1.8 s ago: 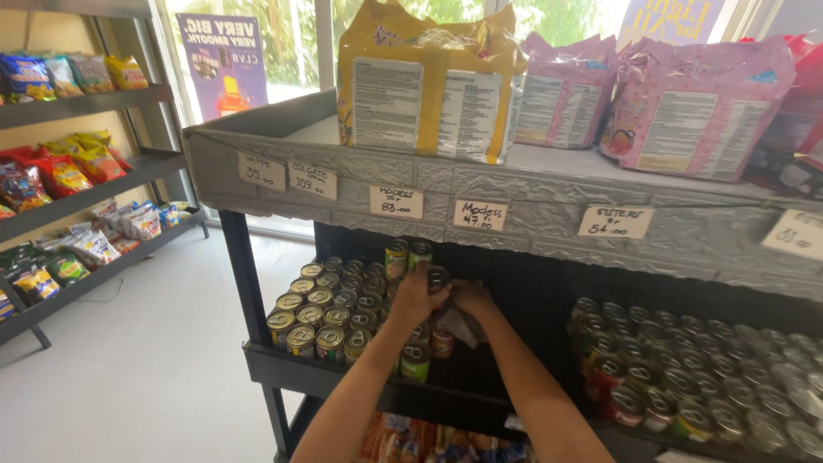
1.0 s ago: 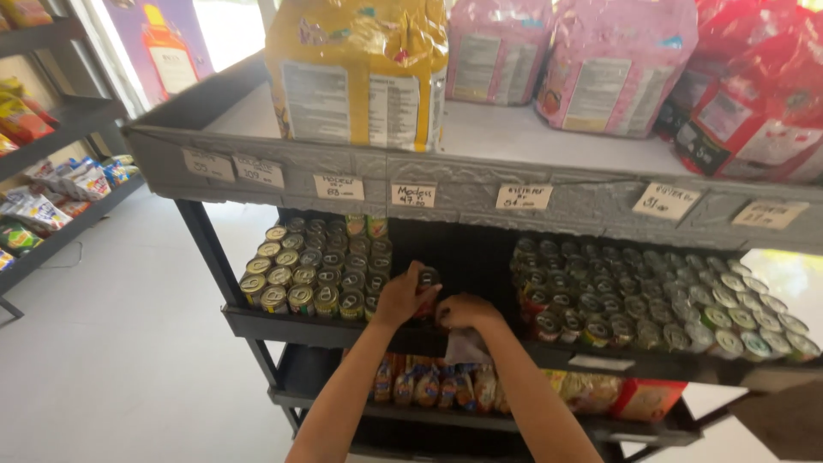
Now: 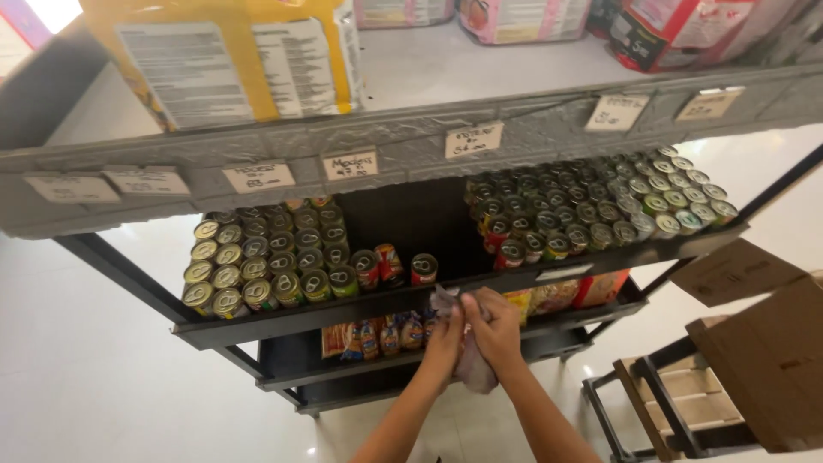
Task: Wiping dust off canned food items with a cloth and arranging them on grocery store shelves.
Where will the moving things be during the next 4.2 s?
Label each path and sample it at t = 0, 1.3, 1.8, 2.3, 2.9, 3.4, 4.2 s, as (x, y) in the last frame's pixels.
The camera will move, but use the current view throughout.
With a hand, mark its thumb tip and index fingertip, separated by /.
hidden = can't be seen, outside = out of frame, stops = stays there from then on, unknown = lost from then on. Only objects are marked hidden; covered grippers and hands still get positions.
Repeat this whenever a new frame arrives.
grey-purple cloth: (471, 354) (560, 415) (582, 442) (601, 438) (564, 385) (521, 291) (493, 247)
red sardine can: hidden (503, 361) (520, 378) (539, 398) (489, 322) (476, 224) (447, 176)
left hand: (455, 310)/(465, 331) (517, 339)/(527, 333) (491, 369)/(530, 354) (616, 421)/(574, 391) (492, 322)/(528, 315) (514, 225)/(490, 216) (473, 181)/(443, 173)
right hand: (460, 302)/(475, 319) (527, 360)/(512, 358) (548, 406)/(546, 379) (626, 387)/(554, 371) (562, 383)/(553, 358) (526, 239)/(523, 236) (492, 213)/(501, 226)

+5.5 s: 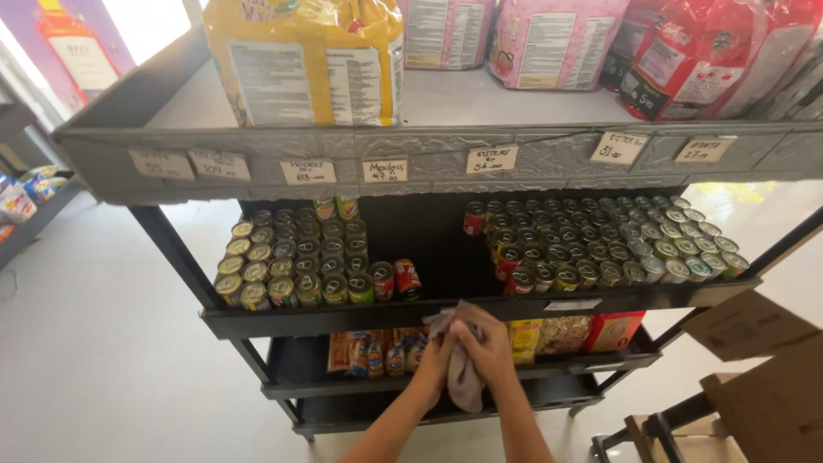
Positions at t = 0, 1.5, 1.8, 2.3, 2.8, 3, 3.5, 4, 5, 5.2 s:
grey-purple cloth: (460, 364) outside outside outside outside outside (707, 444) (613, 376) (511, 268) (503, 255)
red sardine can: hidden outside outside outside outside outside (684, 424) (592, 326) (484, 217) (479, 210)
left hand: (454, 326)/(458, 323) outside outside outside outside (755, 444)/outside (702, 399)/(705, 413) (606, 320)/(589, 305) (493, 220)/(462, 209) (472, 250)/(468, 226)
right hand: (462, 323)/(457, 325) outside outside outside outside outside (727, 382)/(711, 390) (599, 305)/(560, 314) (512, 225)/(514, 247) (510, 221)/(502, 229)

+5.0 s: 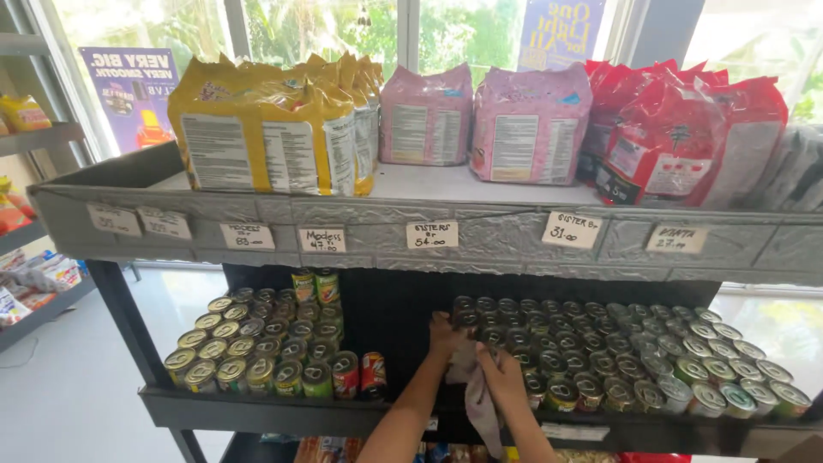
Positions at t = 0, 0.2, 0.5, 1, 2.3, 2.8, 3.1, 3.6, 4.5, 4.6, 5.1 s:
grey-purple cloth: (476, 392) (465, 377) (411, 399) (368, 400) outside outside outside outside outside outside outside
red sardine can: (373, 374) (373, 374) (373, 374) (365, 353) outside outside outside outside outside outside outside
left hand: (475, 327)/(443, 312) (442, 363)/(440, 334) (382, 369)/(382, 358) (331, 396)/(330, 362) outside/(464, 414) outside outside outside outside outside outside/(454, 456)
right hand: (478, 342)/(483, 366) (472, 338)/(467, 344) (407, 354)/(399, 344) (336, 368)/(353, 338) (467, 437)/(486, 441) outside outside outside outside outside outside

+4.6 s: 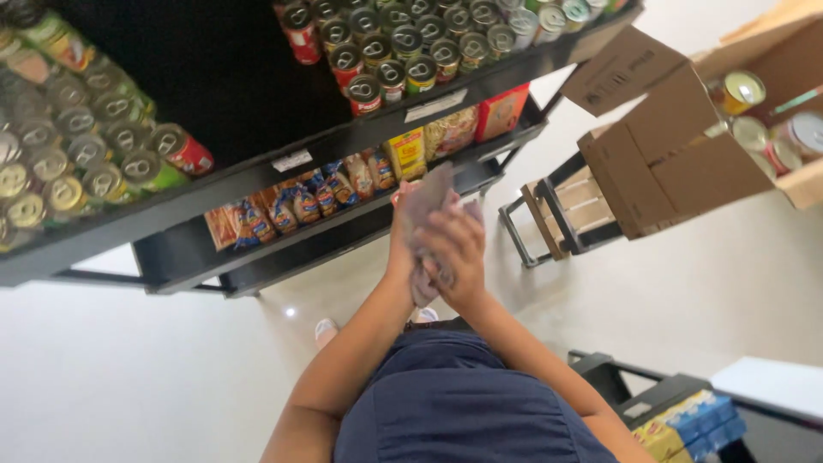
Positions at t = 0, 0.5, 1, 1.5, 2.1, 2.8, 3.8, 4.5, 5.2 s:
grey-purple cloth: (427, 225) (410, 261) (427, 204) (343, 129) (334, 132) (295, 206) (145, 192) (326, 257) (445, 333)
red sardine can: (421, 223) (371, 226) (370, 184) (294, 48) (308, 41) stops
red sardine can: (183, 149) (183, 149) (183, 149) (183, 149) (183, 149) (183, 149) (118, 140) (291, 238) (432, 317)
left hand: (397, 191)/(418, 189) (361, 213)/(349, 187) (364, 158)/(374, 153) (306, 50)/(272, 25) (297, 88)/(303, 67) (228, 174)/(229, 171) (130, 174)/(70, 126) (344, 250)/(333, 162) (428, 340)/(468, 262)
right hand: (421, 259)/(428, 229) (396, 230)/(386, 207) (373, 180)/(372, 193) (337, 47)/(355, 39) (326, 77)/(327, 78) (265, 158)/(273, 162) (111, 154)/(101, 111) (330, 187)/(358, 184) (472, 277)/(469, 282)

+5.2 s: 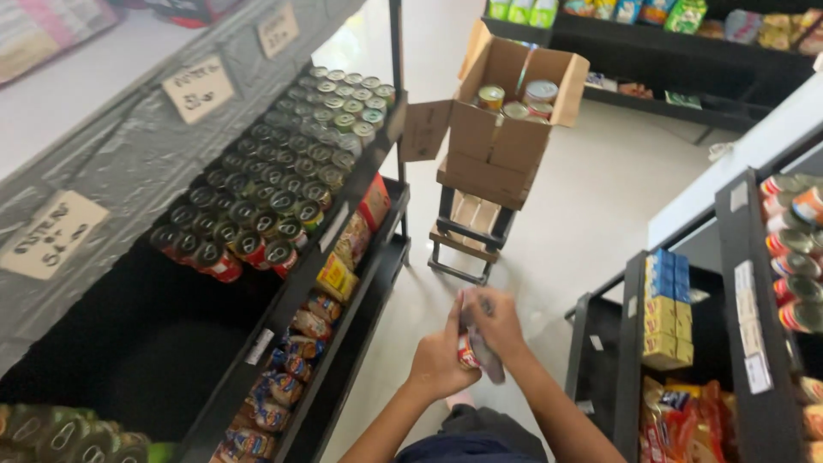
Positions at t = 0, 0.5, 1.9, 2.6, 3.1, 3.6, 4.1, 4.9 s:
grey-purple cloth: (486, 350) (454, 313) (425, 293) (360, 346) (327, 278) (313, 282) (301, 322) outside
red sardine can: (468, 351) (422, 291) (381, 323) (308, 358) (272, 297) (231, 285) stops
left hand: (482, 364)/(456, 290) (426, 287)/(434, 285) (342, 330)/(368, 304) (290, 353)/(276, 346) (272, 279)/(254, 283) (247, 279)/(202, 293) (245, 317)/(234, 316) outside
right hand: (465, 298)/(466, 305) (452, 325)/(453, 298) (426, 249)/(405, 268) (355, 341)/(330, 326) (299, 249)/(302, 249) (287, 264)/(289, 249) (274, 294)/(264, 285) outside/(125, 446)

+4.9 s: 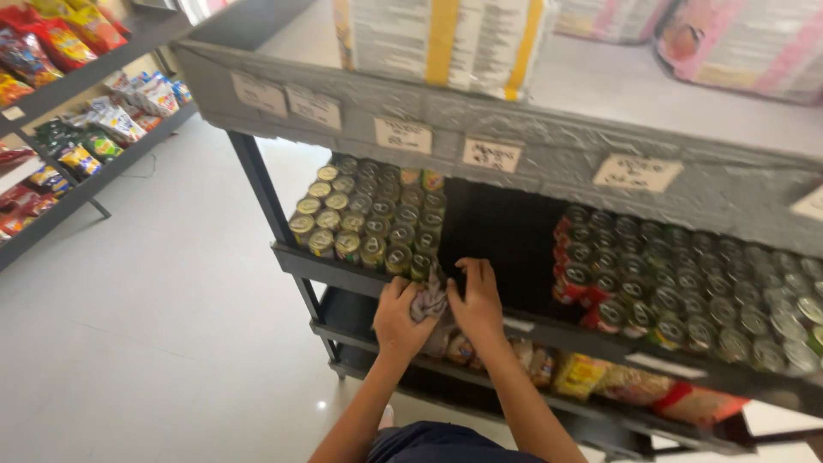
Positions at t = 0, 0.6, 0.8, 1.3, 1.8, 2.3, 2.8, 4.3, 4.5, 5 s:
grey-purple cloth: (431, 306) (383, 282) (384, 283) (443, 302) (467, 307) (548, 318) (556, 340) outside outside outside
green sardine can: (420, 268) (433, 272) (437, 274) (447, 278) (495, 297) (511, 297) (532, 317) outside outside outside
green and yellow can: (397, 262) hidden hidden hidden (475, 279) (474, 286) (474, 294) stops
left hand: (435, 310)/(416, 281) (384, 288)/(376, 268) (386, 285)/(378, 264) (435, 302)/(435, 273) (466, 305)/(457, 284) (515, 303)/(505, 259) (555, 327)/(552, 299) outside outside outside
right hand: (451, 277)/(460, 264) (386, 265)/(389, 242) (386, 270)/(387, 238) (442, 287)/(441, 258) (484, 290)/(487, 269) (552, 310)/(571, 292) (575, 323)/(579, 295) outside outside outside

